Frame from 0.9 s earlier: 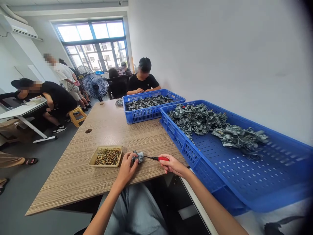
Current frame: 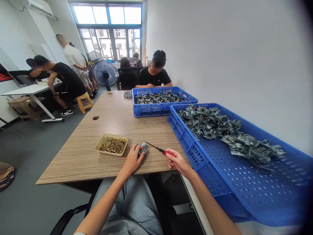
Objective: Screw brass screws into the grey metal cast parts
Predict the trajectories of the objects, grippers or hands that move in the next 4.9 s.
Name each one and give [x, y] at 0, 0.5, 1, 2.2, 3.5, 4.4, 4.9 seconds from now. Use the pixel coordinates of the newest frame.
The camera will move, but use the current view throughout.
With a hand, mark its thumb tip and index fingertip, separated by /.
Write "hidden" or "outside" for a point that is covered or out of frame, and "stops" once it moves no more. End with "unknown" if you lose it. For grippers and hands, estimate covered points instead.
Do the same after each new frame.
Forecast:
left hand: [144, 152]/[144, 149] [143, 152]/[144, 150] [143, 153]/[144, 150] [145, 157]/[140, 144] stops
right hand: [166, 154]/[165, 154] [167, 156]/[167, 156] [166, 156]/[167, 160] [167, 155]/[171, 158] stops

